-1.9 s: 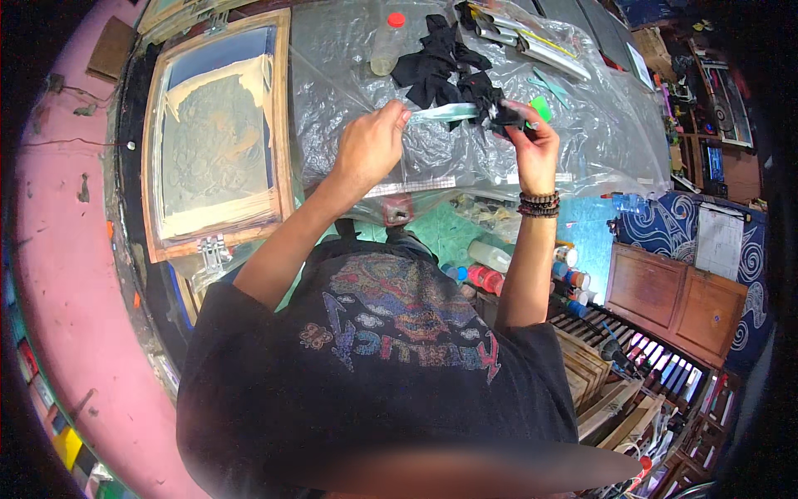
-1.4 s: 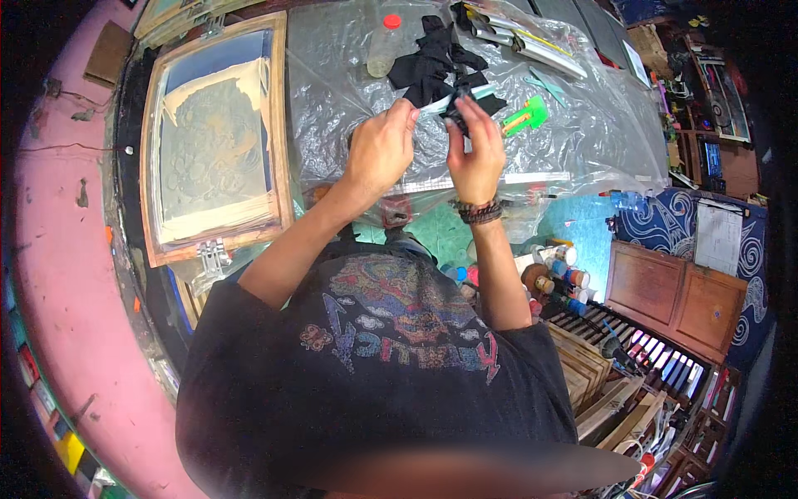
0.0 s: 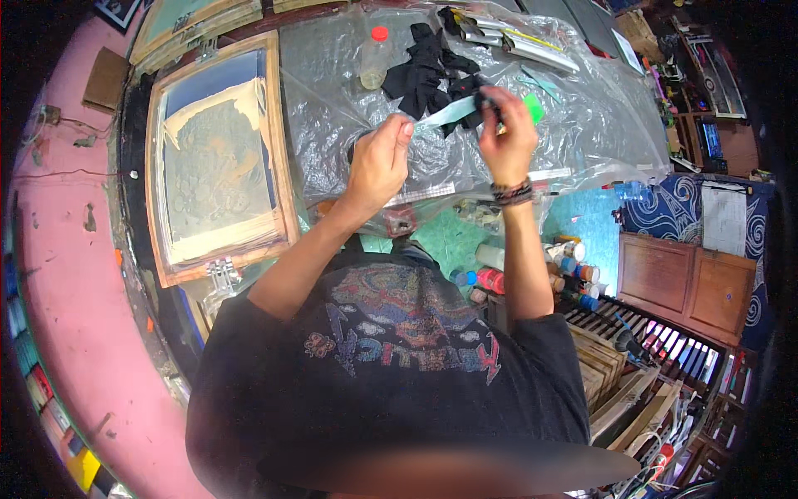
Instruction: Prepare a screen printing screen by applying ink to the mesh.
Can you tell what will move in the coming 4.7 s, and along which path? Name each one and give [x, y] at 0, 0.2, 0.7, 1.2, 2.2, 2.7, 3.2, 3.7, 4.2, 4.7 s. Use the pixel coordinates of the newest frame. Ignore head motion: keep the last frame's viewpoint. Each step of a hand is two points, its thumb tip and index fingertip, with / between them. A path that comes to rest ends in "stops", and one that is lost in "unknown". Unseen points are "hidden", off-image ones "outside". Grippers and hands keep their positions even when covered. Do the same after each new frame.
light teal plastic spatula: [451, 112] [454, 112] [451, 107] [446, 112] [453, 107] [474, 116] [449, 97] [450, 122] [455, 120] [459, 101]
small crumpled ink-stained black rag: [486, 105] [500, 95] [552, 94] [474, 110] [539, 137] [498, 134] [494, 125] [472, 120] [504, 98] [422, 131]
left hand: [411, 127]/[408, 128] [408, 127]/[406, 133] [395, 122]/[391, 130] [410, 123]/[405, 122] [400, 129]/[403, 117] [430, 143]/[427, 125] [400, 131]/[408, 139] [420, 139]/[415, 136] [415, 144]/[417, 150] [415, 129]/[421, 137]
right hand: [492, 108]/[487, 91] [503, 105]/[499, 89] [555, 99]/[562, 87] [476, 113]/[474, 98] [540, 144]/[545, 132] [512, 151]/[507, 128] [480, 133]/[498, 116] [468, 126]/[478, 110] [502, 110]/[507, 93] [436, 148]/[436, 129]

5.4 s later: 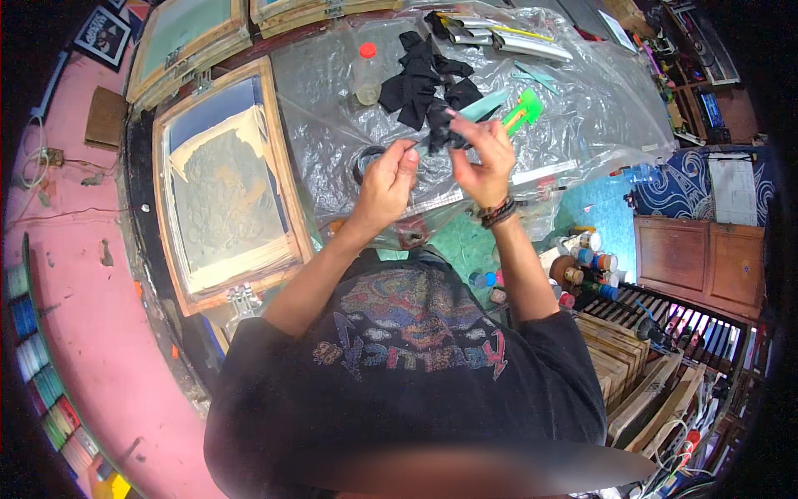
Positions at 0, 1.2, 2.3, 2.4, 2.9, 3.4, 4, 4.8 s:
light teal plastic spatula: [464, 117] [444, 141] [490, 137] [497, 136] [567, 157] [591, 166] [572, 155] [454, 148]
small crumpled ink-stained black rag: [441, 127] [474, 137] [570, 224] [572, 240] [591, 211] [596, 178] [595, 181] [522, 219]
left hand: [413, 152]/[418, 152] [401, 159]/[404, 154] [439, 144]/[441, 158] [450, 145]/[455, 160] [540, 169]/[541, 164] [579, 191]/[570, 181] [562, 190]/[555, 189] [456, 203]/[456, 197]
right hand: [457, 144]/[453, 124] [490, 151]/[484, 125] [577, 232]/[573, 226] [576, 246]/[575, 241] [595, 220]/[595, 213] [601, 185]/[595, 173] [594, 191]/[592, 181] [524, 222]/[522, 217]

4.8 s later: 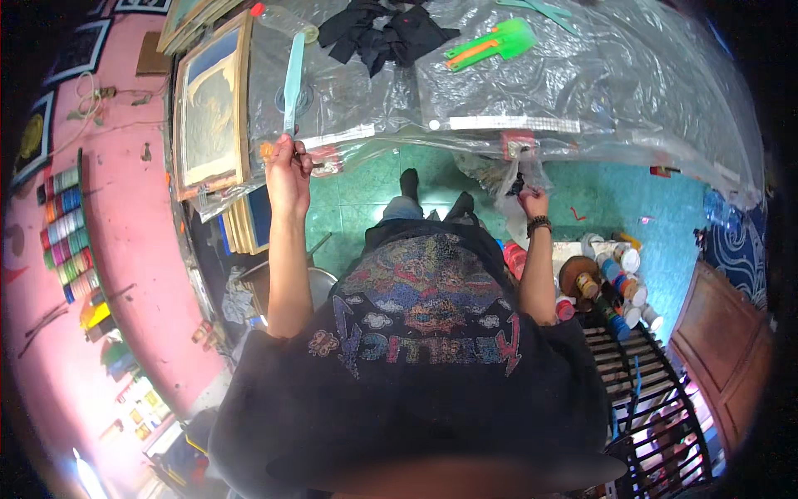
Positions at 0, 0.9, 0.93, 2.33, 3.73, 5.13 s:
light teal plastic spatula: [293, 85] [268, 64] [261, 68] [339, 17] [296, 2] hidden
larger black cloth rag: [418, 32] [423, 36] [416, 36] outside [350, 83] [274, 41]
left hand: [286, 138]/[296, 131] [238, 110]/[246, 111] [237, 112]/[244, 112] [324, 51]/[334, 55] [277, 44]/[292, 41] [252, 19]/[262, 10]
right hand: [518, 190]/[521, 184] [449, 30]/[475, 40] [435, 26]/[466, 36] outside [352, 97]/[363, 85] outside

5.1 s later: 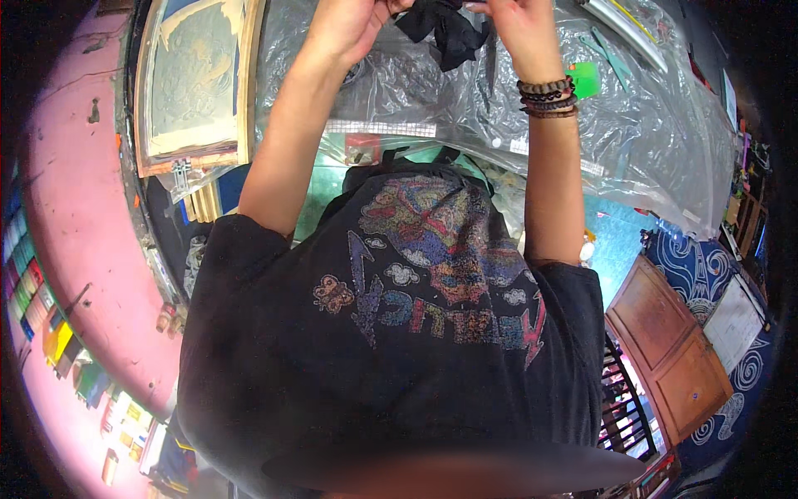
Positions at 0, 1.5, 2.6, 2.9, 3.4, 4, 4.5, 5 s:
larger black cloth rag: [446, 27] outside outside outside [451, 7] [461, 37] [435, 55] [428, 36]
left hand: outside [473, 28]/[462, 49] [444, 16]/[444, 47] [436, 2]/[454, 37] [471, 33]/[465, 55] outside outside outside
right hand: outside outside/[484, 13] outside outside [480, 10]/[464, 15] [488, 17]/[470, 4] [452, 41]/[445, 34] [449, 15]/[450, 23]

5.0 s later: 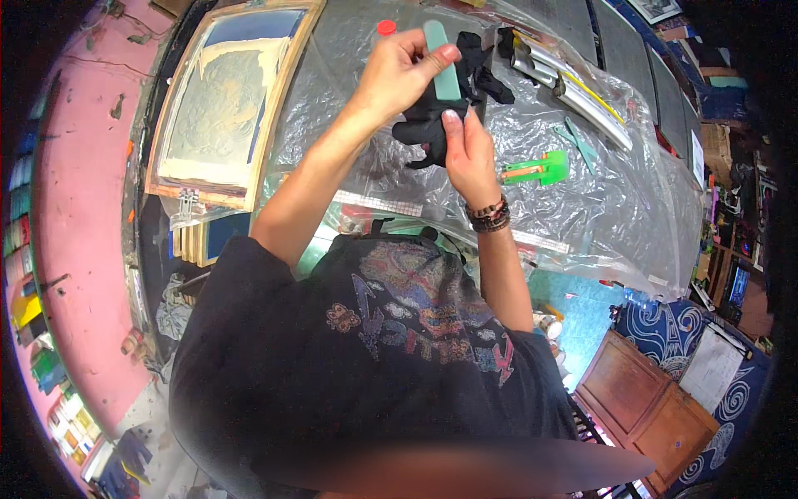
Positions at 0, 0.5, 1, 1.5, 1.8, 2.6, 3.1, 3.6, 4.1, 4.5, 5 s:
light teal plastic spatula: [446, 85] [443, 82] [441, 65] [434, 68] [435, 68] [379, 44] [410, 50] [416, 76] [429, 73] [432, 77] [359, 56]
larger black cloth rag: [428, 127] [434, 129] [441, 133] [437, 114] [432, 121] [489, 136] [421, 96] [411, 146] [422, 121] [432, 130] [469, 146]
left hand: [455, 50]/[451, 56] [456, 58]/[452, 62] [439, 20]/[443, 27] [441, 34]/[432, 44] [440, 29]/[433, 40] outside [404, 13]/[413, 24] [409, 43]/[415, 49] [434, 48]/[427, 52] [435, 41]/[438, 53] [284, 7]/[306, 4]
right hand: [447, 112]/[445, 117] [438, 118]/[440, 117] [456, 126]/[459, 125] [443, 115]/[436, 123] [440, 110]/[437, 115] [506, 138]/[502, 115] [427, 101]/[434, 89] [418, 130]/[403, 109] [430, 116]/[434, 112] [430, 123]/[438, 115] [514, 126]/[487, 118]

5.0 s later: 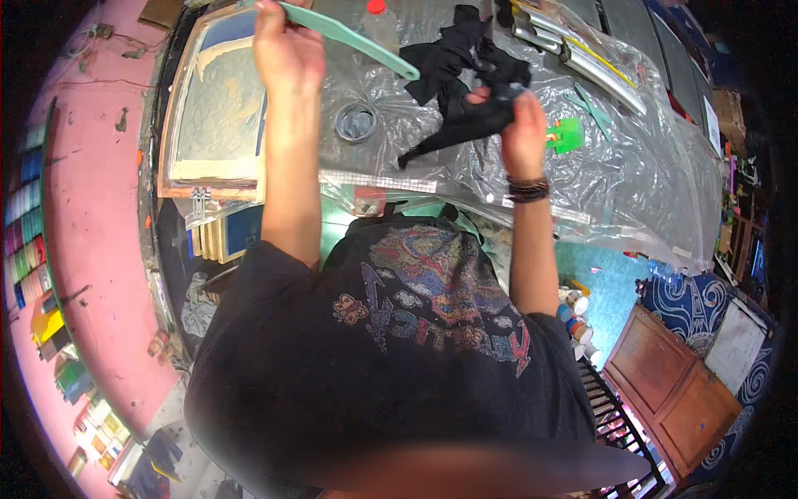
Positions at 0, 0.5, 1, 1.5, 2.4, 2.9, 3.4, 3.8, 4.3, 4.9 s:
light teal plastic spatula: [349, 35] [366, 28] [385, 36] [397, 40] [413, 43] [331, 26] [385, 28] [377, 24] [392, 24] [431, 9]
larger black cloth rag: [476, 115] [415, 88] [413, 76] [429, 90] [425, 72] [441, 125] [437, 99] [408, 123] [445, 119] [449, 99]
left hand: outside outside outside outside outside/[392, 15] outside outside outside outside [442, 62]/[457, 60]
right hand: [521, 90]/[491, 84] [436, 72]/[408, 72] [411, 83]/[418, 82] [431, 86]/[432, 87] [408, 75]/[434, 78] [448, 112]/[454, 112] [468, 74]/[433, 63] [411, 94]/[397, 100] [464, 92]/[424, 102] [454, 85]/[450, 80]

